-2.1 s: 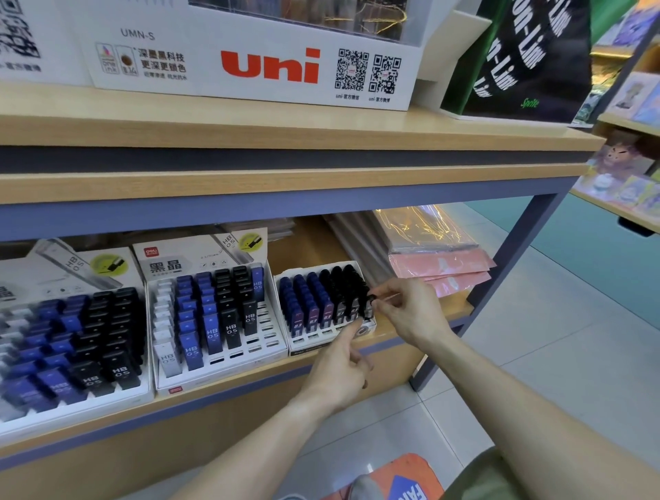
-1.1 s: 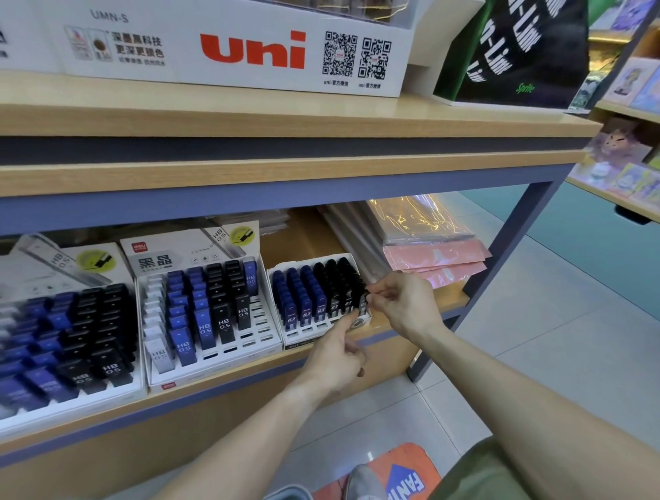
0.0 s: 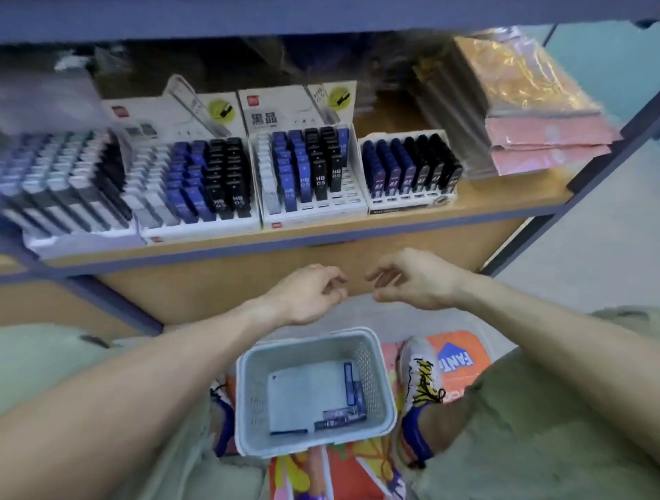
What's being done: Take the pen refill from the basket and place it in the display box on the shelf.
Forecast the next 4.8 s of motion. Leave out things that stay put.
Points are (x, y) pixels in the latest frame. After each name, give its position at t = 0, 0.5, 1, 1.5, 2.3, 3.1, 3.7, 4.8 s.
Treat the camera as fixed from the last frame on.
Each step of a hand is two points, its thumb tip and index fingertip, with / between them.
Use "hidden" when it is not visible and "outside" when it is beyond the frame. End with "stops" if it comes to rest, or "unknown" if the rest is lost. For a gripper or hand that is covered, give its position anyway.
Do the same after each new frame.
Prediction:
black refill case: (338, 413) (338, 413) (327, 413) (326, 418) (306, 385) (302, 338) (359, 153) (422, 137)
black refill case: (332, 424) (332, 424) (332, 424) (322, 427) (318, 403) (311, 363) (319, 163) (373, 151)
blue refill case: (289, 432) (289, 432) (298, 428) (300, 421) (289, 388) hidden hidden hidden
left hand: (344, 290)/(345, 279) (298, 405)/(303, 391) (284, 430)/(295, 424) (289, 423)/(295, 423) (293, 378)/(302, 384) (302, 331)/(319, 331) (320, 130)/(338, 136) (409, 156)/(408, 162)
right hand: (372, 295)/(368, 280) (349, 410)/(342, 395) (339, 415)/(328, 404) (334, 420)/(329, 416) (309, 393)/(309, 393) (310, 366)/(310, 341) (365, 162)/(362, 138) (446, 119)/(434, 122)

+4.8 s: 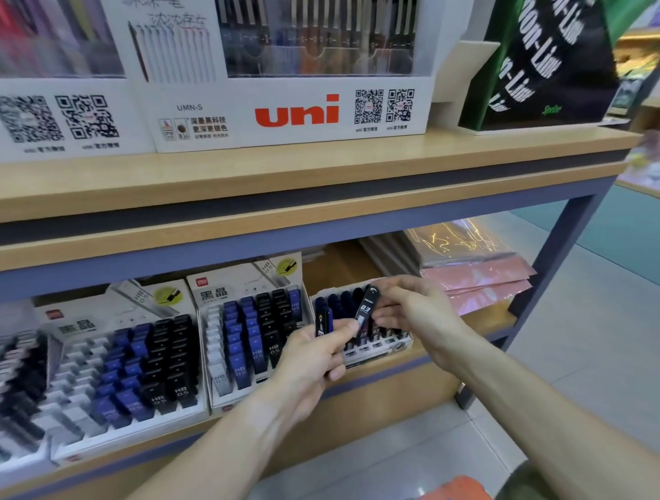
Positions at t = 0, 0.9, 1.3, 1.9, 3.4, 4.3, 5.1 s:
black refill case: (364, 312) (395, 322) (397, 324) (398, 325) hidden hidden hidden
black refill case: (322, 323) (349, 352) (355, 361) (366, 354) (355, 338) (382, 356) (380, 333)
blue refill case: hidden hidden (346, 364) (354, 359) (345, 352) (353, 347) (339, 346)
left hand: (357, 326)/(358, 327) (348, 338)/(371, 342) (358, 350)/(367, 350) (367, 363)/(372, 352) (361, 328)/(367, 340) (382, 345)/(378, 355) (348, 360)/(357, 357)
right hand: (384, 288)/(373, 292) (393, 311)/(407, 303) (395, 317)/(405, 311) (390, 318)/(399, 317) (368, 347)/(369, 335) (368, 329)/(377, 319) (382, 315)/(390, 312)

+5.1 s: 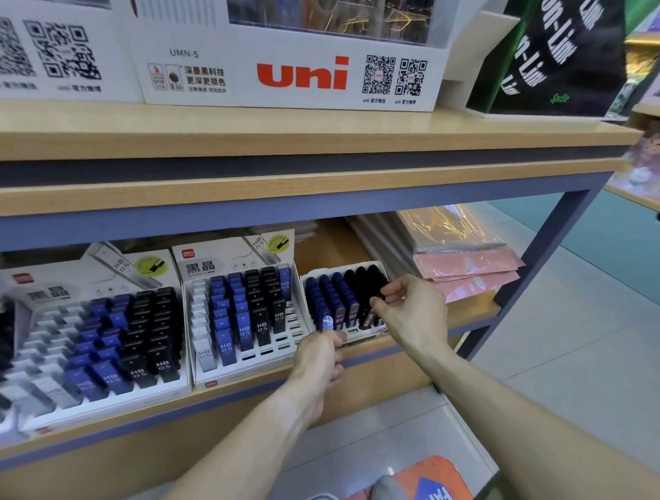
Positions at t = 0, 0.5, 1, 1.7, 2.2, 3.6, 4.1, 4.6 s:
blue refill case: (328, 327) (336, 334) (338, 330) (351, 329) (350, 331) (333, 327) (327, 327) (329, 320)
left hand: (337, 341)/(346, 339) (336, 342)/(338, 342) (343, 337)/(344, 330) (360, 344)/(353, 330) (358, 343)/(349, 330) (328, 364)/(323, 331) (327, 370)/(321, 335) (314, 425)/(319, 409)
right hand: (373, 297)/(382, 295) (367, 304)/(376, 300) (363, 299)/(369, 299) (367, 312)/(352, 305) (346, 314)/(362, 310) (335, 310)/(345, 306) (332, 322)/(332, 314) (326, 457)/(323, 439)

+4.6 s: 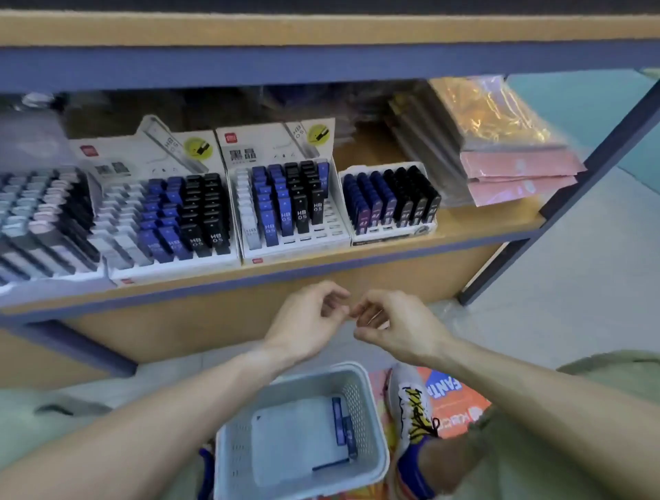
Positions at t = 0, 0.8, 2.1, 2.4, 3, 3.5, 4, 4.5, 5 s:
blue refill case: (350, 437) hidden (343, 468) (318, 438) (360, 314) (369, 235) (378, 214) (374, 213) (406, 199)
blue refill case: (331, 464) (331, 464) (303, 453) (291, 439) (334, 309) (352, 233) (356, 219) (353, 245) (348, 242)
blue HB 0.5 refill case: (338, 421) (338, 421) hidden (323, 435) (344, 297) (351, 231) (364, 221) (352, 236) (350, 248)
left hand: (346, 310)/(351, 299) (313, 475)/(322, 470) (301, 484)/(307, 472) (296, 463)/(300, 445) (337, 319)/(350, 290) (351, 246)/(371, 222) (357, 232)/(375, 218) (362, 229)/(373, 231) (361, 240)/(364, 241)
right hand: (355, 336)/(354, 321) (342, 449)/(331, 435) (352, 455)/(348, 448) (332, 436)/(337, 437) (344, 300)/(339, 300) (352, 227)/(354, 225) (367, 240)/(368, 216) (359, 245)/(371, 229) (393, 213)/(417, 193)

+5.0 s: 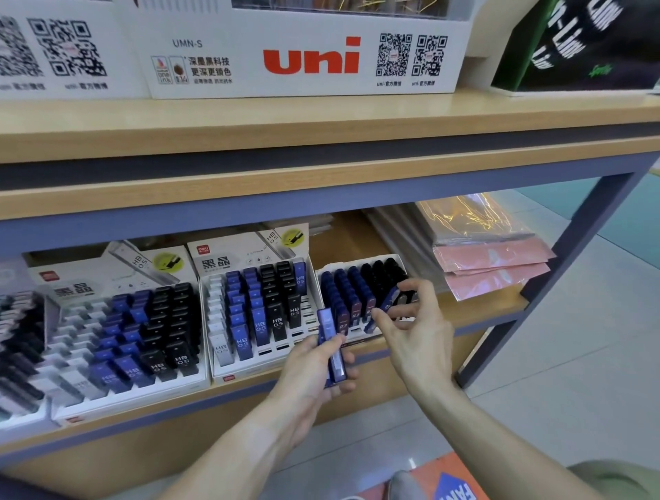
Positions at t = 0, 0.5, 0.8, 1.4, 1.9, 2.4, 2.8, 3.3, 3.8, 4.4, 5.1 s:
blue refill case: (383, 308) (368, 309) (364, 311) (362, 313) (359, 314) hidden hidden hidden hidden hidden hidden
blue refill case: (325, 356) (325, 359) (323, 357) (321, 350) (320, 347) (343, 356) (367, 330) (385, 311) (379, 312) (375, 314) hidden
blue HB 0.5 refill case: (331, 344) (333, 350) (332, 350) (331, 351) (334, 346) (360, 363) (326, 342) (334, 336) (331, 339) (333, 348) (297, 353)
left hand: (342, 337)/(346, 337) (341, 346)/(346, 342) (340, 346)/(344, 342) (340, 349)/(343, 344) (340, 347)/(342, 343) (363, 373)/(365, 366) (361, 354)/(354, 344) (366, 338)/(356, 329) (352, 352)/(345, 337) (344, 356)/(345, 346) (298, 365)/(309, 355)
right hand: (374, 307)/(396, 288) (360, 314)/(372, 300) (356, 313)/(371, 300) (356, 322)/(364, 305) (356, 320)/(371, 303) (344, 341)/(349, 325) (375, 319)/(375, 306) (383, 303)/(405, 297) (374, 305)/(389, 297) (370, 308)/(378, 300) (309, 334)/(305, 315)

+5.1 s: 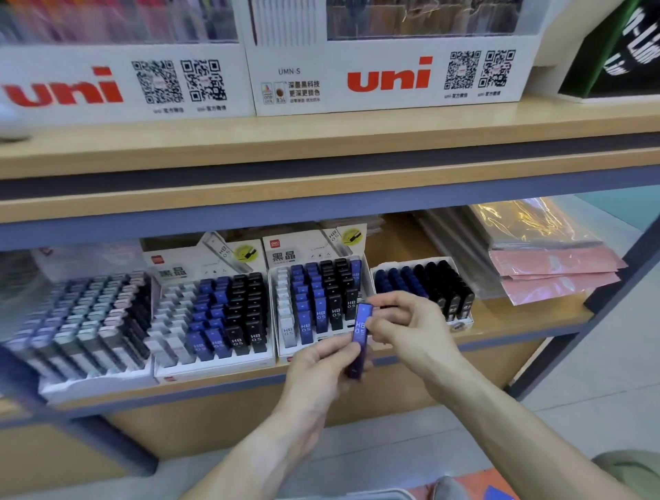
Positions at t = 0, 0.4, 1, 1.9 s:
blue HB 0.5 refill case: (359, 339) (332, 340) (327, 317) (321, 325)
left hand: (359, 349)/(370, 341) (329, 370)/(326, 360) (315, 370)/(315, 343) (307, 396)/(312, 386)
right hand: (370, 323)/(367, 305) (337, 321)/(336, 304) (338, 305)/(336, 294) (341, 369)/(344, 358)

